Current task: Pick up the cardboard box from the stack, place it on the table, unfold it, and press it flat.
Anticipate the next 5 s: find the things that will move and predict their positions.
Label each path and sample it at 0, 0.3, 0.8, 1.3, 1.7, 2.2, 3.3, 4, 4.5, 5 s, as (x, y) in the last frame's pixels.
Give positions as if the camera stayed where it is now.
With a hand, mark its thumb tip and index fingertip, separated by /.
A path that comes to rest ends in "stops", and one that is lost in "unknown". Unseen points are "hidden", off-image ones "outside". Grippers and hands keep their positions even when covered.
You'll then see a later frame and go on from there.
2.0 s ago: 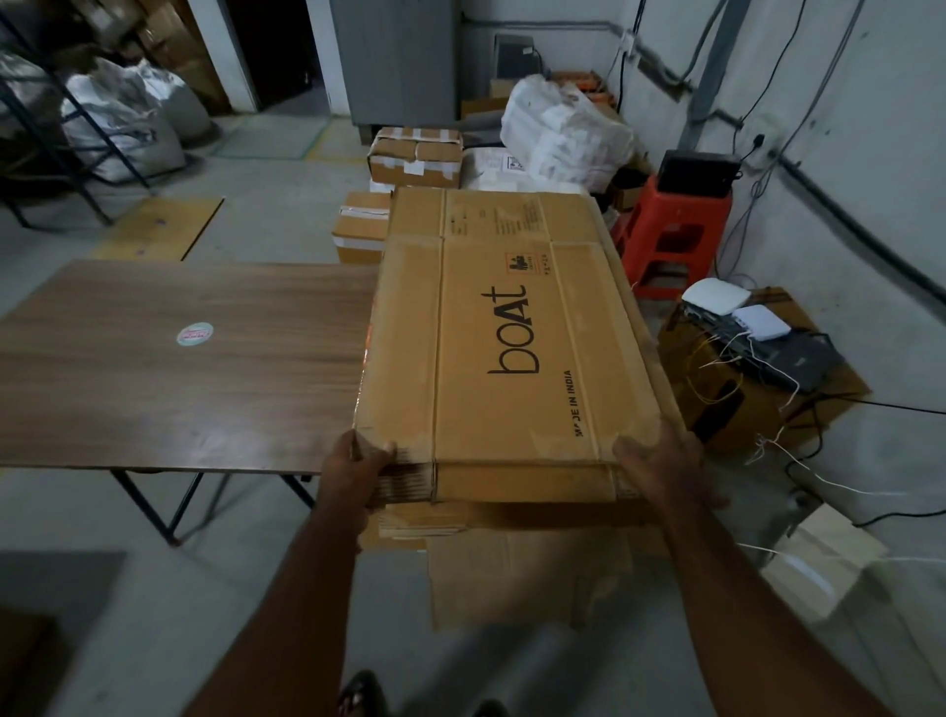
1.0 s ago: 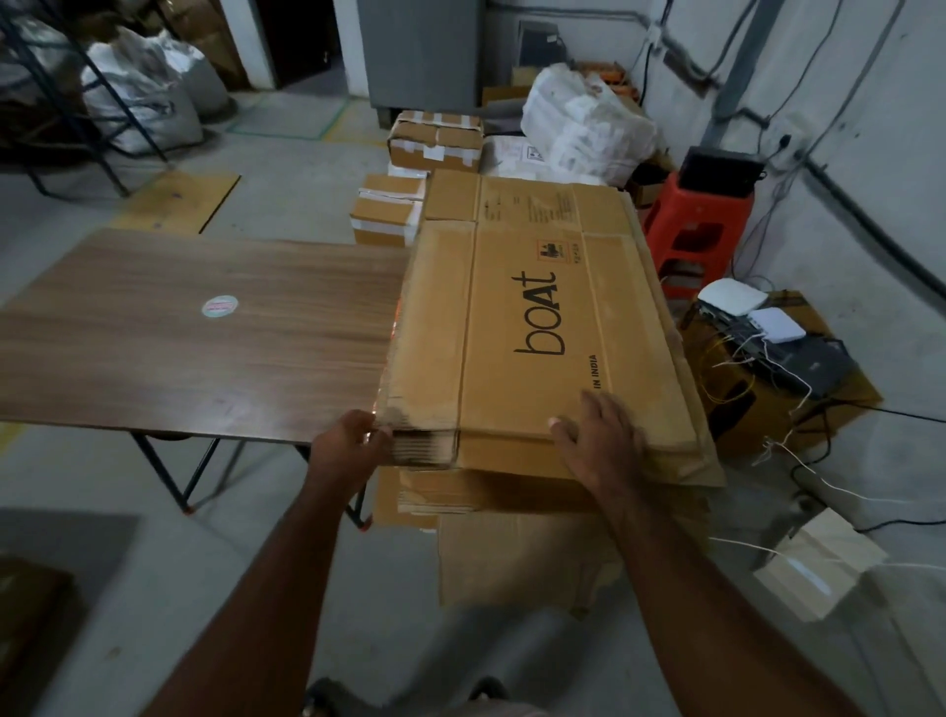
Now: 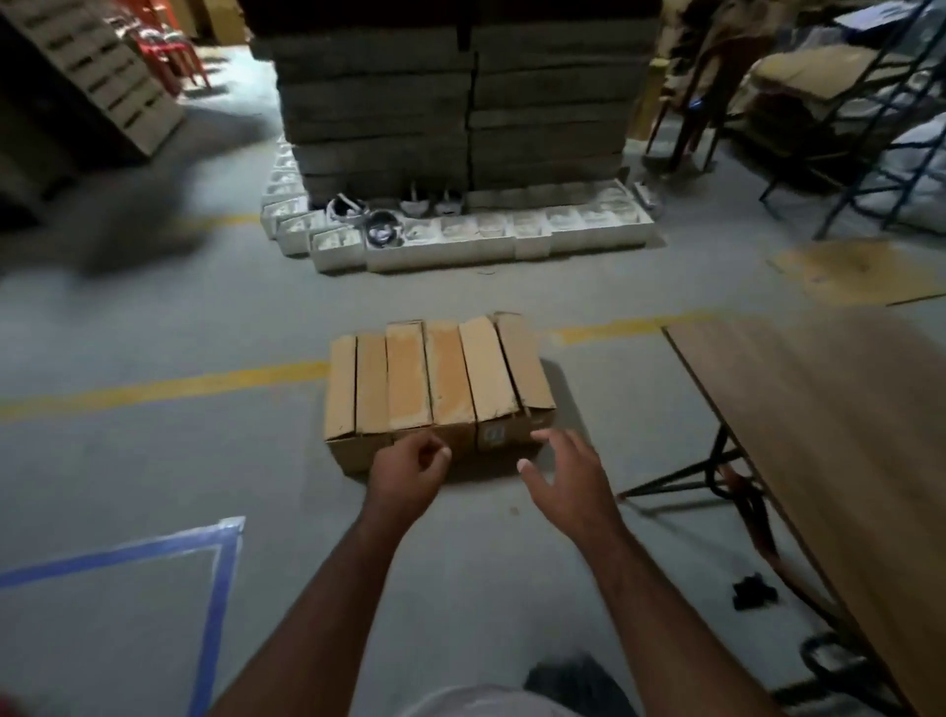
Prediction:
Mi cardboard box with orange tape: (507, 377) (507, 377) (507, 377) (501, 370) (520, 355) (539, 259) outside outside outside outside
left hand: (447, 451)/(447, 454) (442, 397)/(443, 401) (496, 364)/(489, 365) (501, 404)/(480, 409) (501, 358)/(484, 360) (492, 257)/(476, 254) (900, 388)/(891, 360) outside/(938, 401) (860, 374)/(880, 379) (856, 406)/(876, 382)
right hand: (521, 460)/(533, 442) (515, 392)/(522, 380) (534, 365)/(542, 361) (531, 400)/(555, 402) (540, 358)/(558, 363) (549, 274)/(577, 283) outside outside outside (894, 343)/outside

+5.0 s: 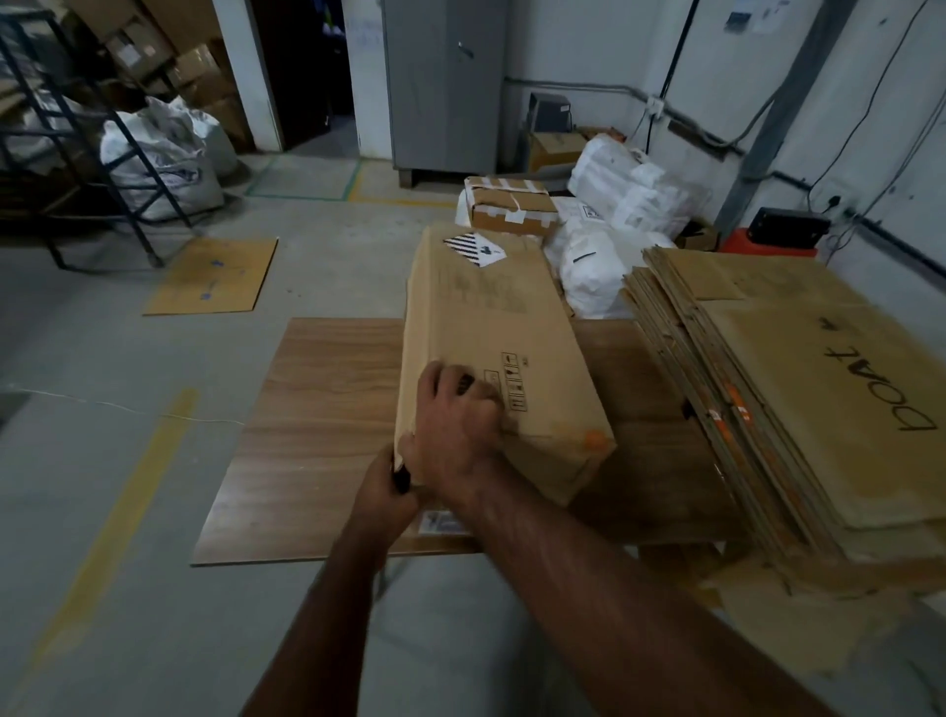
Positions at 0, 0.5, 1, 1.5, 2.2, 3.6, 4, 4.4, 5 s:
Mi cardboard box with orange tape: (495, 362) (480, 384) (488, 364) (500, 380) (498, 368) (493, 371) (494, 375) (497, 370) (507, 377)
left hand: (444, 486)/(425, 454) (443, 498)/(421, 444) (474, 473)/(456, 455) (469, 487)/(474, 488) (380, 394)/(388, 416) (492, 343)/(480, 324) (436, 374)/(372, 332) (449, 377)/(375, 341) (456, 361)/(352, 343)
right hand: (403, 427)/(444, 356) (518, 402)/(582, 362) (529, 424)/(572, 380) (449, 447)/(466, 370) (486, 419)/(494, 373) (475, 413)/(499, 431) (467, 383)/(493, 336) (478, 390)/(497, 354) (449, 352)/(470, 319)

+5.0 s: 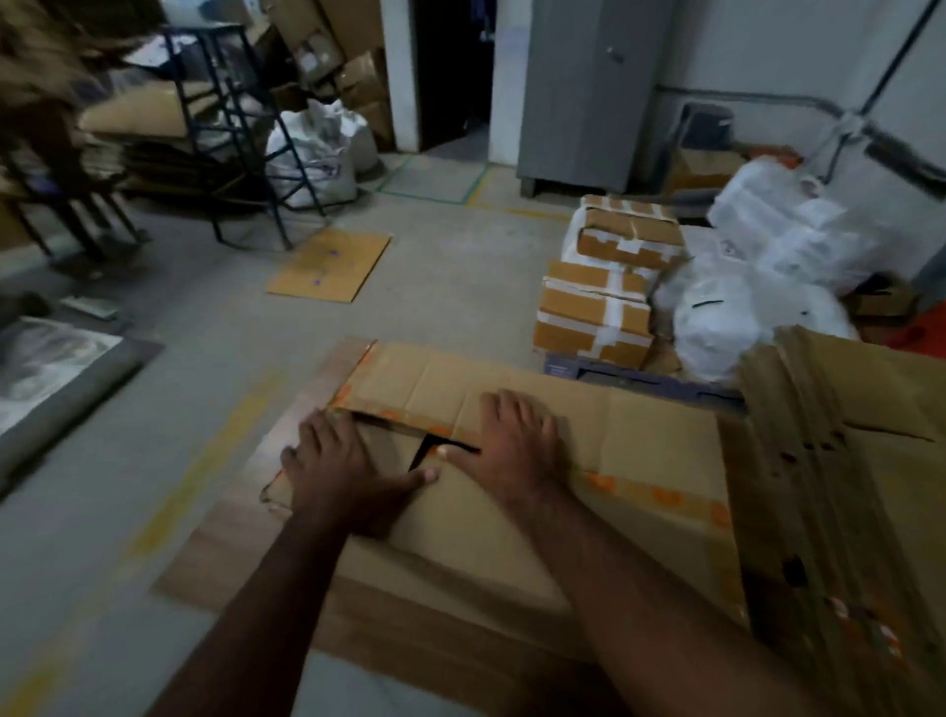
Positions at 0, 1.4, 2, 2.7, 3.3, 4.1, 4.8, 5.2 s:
Mi cardboard box with orange tape: (510, 495) (551, 497) (527, 490) (502, 482) (453, 501) (461, 528) (484, 536) (502, 557)
left hand: (438, 467)/(333, 409) (405, 348)/(373, 343) (294, 316)/(280, 322) (353, 386)/(376, 414) (280, 363)/(327, 409) (331, 572)/(333, 412) (467, 521)/(425, 423) (547, 583)/(511, 499)
right hand: (443, 446)/(486, 402) (481, 374)/(508, 388) (474, 386)/(501, 394) (455, 427)/(478, 412) (448, 413)/(460, 436) (362, 638)/(448, 576) (521, 546)/(603, 491) (681, 599)/(792, 548)

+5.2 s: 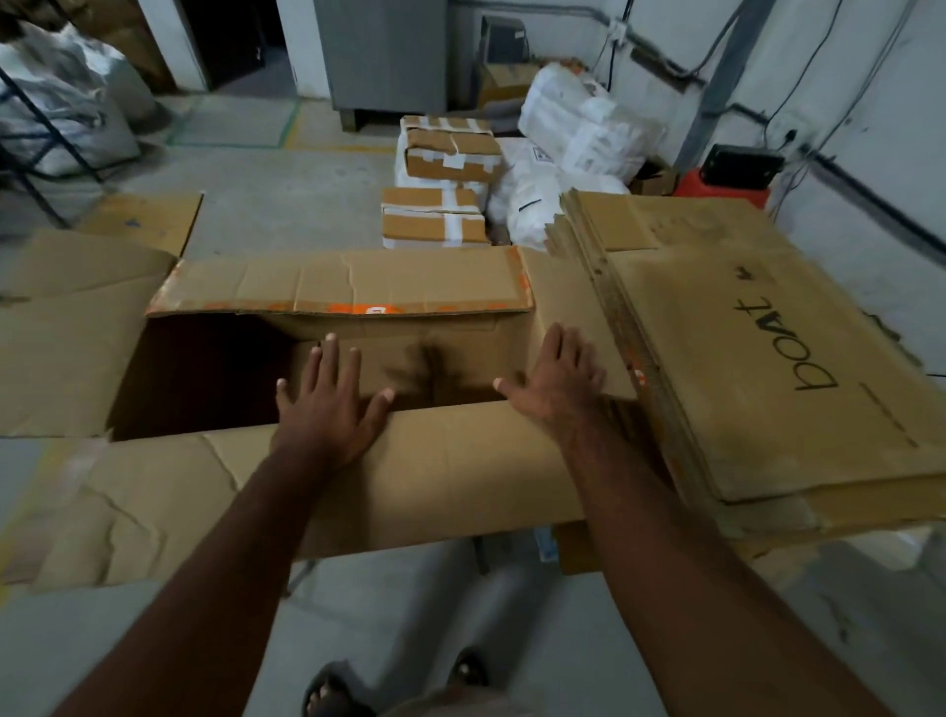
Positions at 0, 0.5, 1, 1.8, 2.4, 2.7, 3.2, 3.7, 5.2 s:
Mi cardboard box with orange tape: (355, 392) (362, 375) (362, 362) (367, 351) (307, 363) (295, 359) (328, 346) (338, 325) (330, 365)
left hand: (390, 390)/(353, 348) (388, 381)/(340, 340) (370, 392)/(357, 393) (375, 378)/(358, 391) (262, 419)/(267, 388) (203, 350)/(187, 262) (207, 405)/(127, 346) (242, 410)/(118, 341) (205, 341)/(173, 312)
right hand: (497, 380)/(562, 322) (404, 367)/(433, 316) (358, 287)/(385, 220) (367, 284)/(395, 210) (327, 438)/(350, 388) (385, 331)/(433, 251) (454, 376)/(542, 316) (463, 395)/(535, 330) (433, 320)/(489, 295)

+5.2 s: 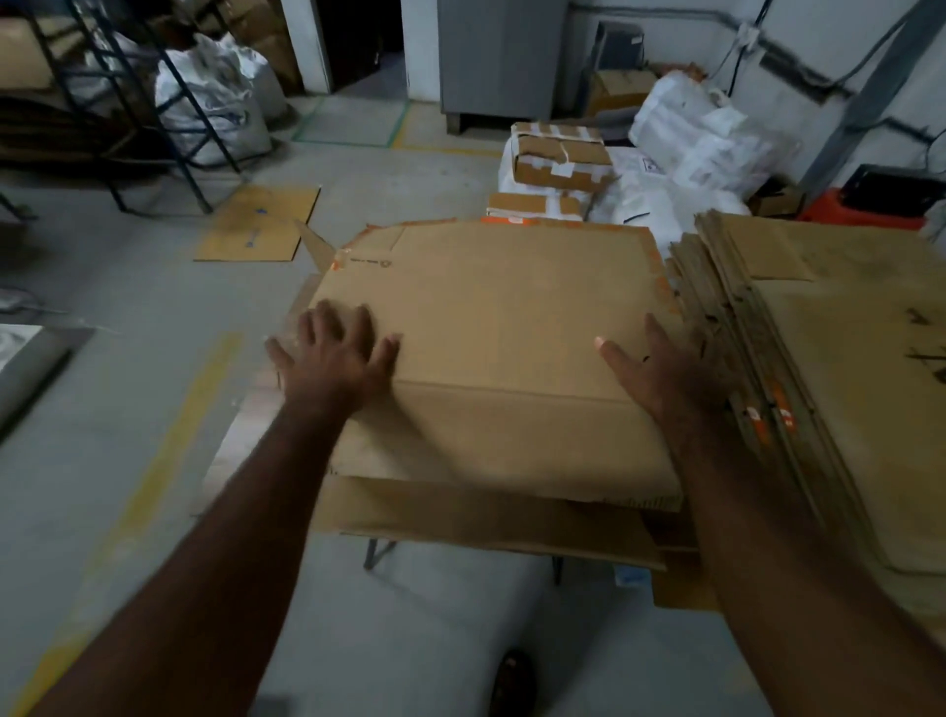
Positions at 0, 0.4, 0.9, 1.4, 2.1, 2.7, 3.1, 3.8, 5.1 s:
Mi cardboard box with orange tape: (495, 370) (486, 364) (471, 385) (472, 403) (497, 358) (483, 380) (469, 373) (465, 367) (370, 418)
left hand: (400, 336)/(366, 307) (447, 491)/(451, 387) (436, 509)/(455, 403) (425, 360)/(433, 260) (454, 364)/(469, 304) (450, 382)/(464, 311) (439, 379)/(447, 307) (248, 460)/(244, 339) (167, 451)/(208, 465)
right hand: (599, 338)/(647, 318) (501, 490)/(514, 377) (493, 522)/(504, 401) (504, 297)/(526, 284) (541, 382)/(540, 310) (705, 517)/(751, 450) (517, 348)/(536, 298) (456, 313)/(486, 283) (277, 534)/(320, 495)

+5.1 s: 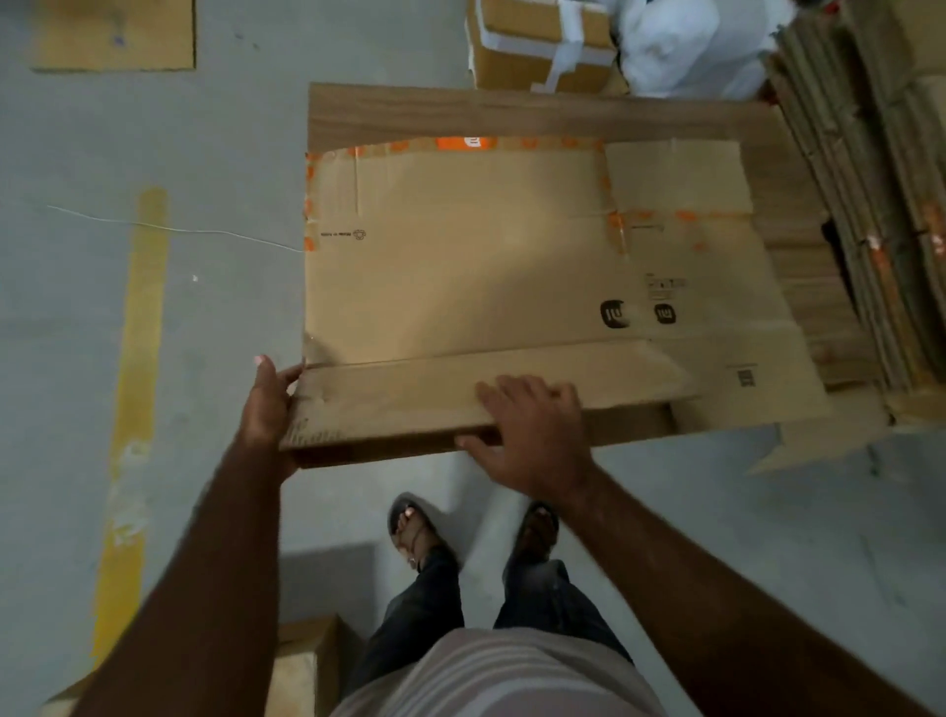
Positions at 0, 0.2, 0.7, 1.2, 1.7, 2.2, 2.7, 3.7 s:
Mi cardboard box with orange tape: (532, 288) (534, 301) (552, 226) (681, 243) (783, 269) (754, 278) (738, 295) outside
left hand: (265, 357)/(319, 367) (308, 347)/(337, 369) (404, 312)/(402, 328) (646, 388)/(627, 395) (633, 365)/(605, 369) (640, 360)/(644, 373) (636, 394)/(614, 395) outside
right hand: (466, 435)/(486, 385) (490, 475)/(483, 399) (627, 342)/(645, 275) (741, 388)/(756, 351) outside/(886, 348) (843, 379)/(796, 379) (821, 383)/(801, 382) outside

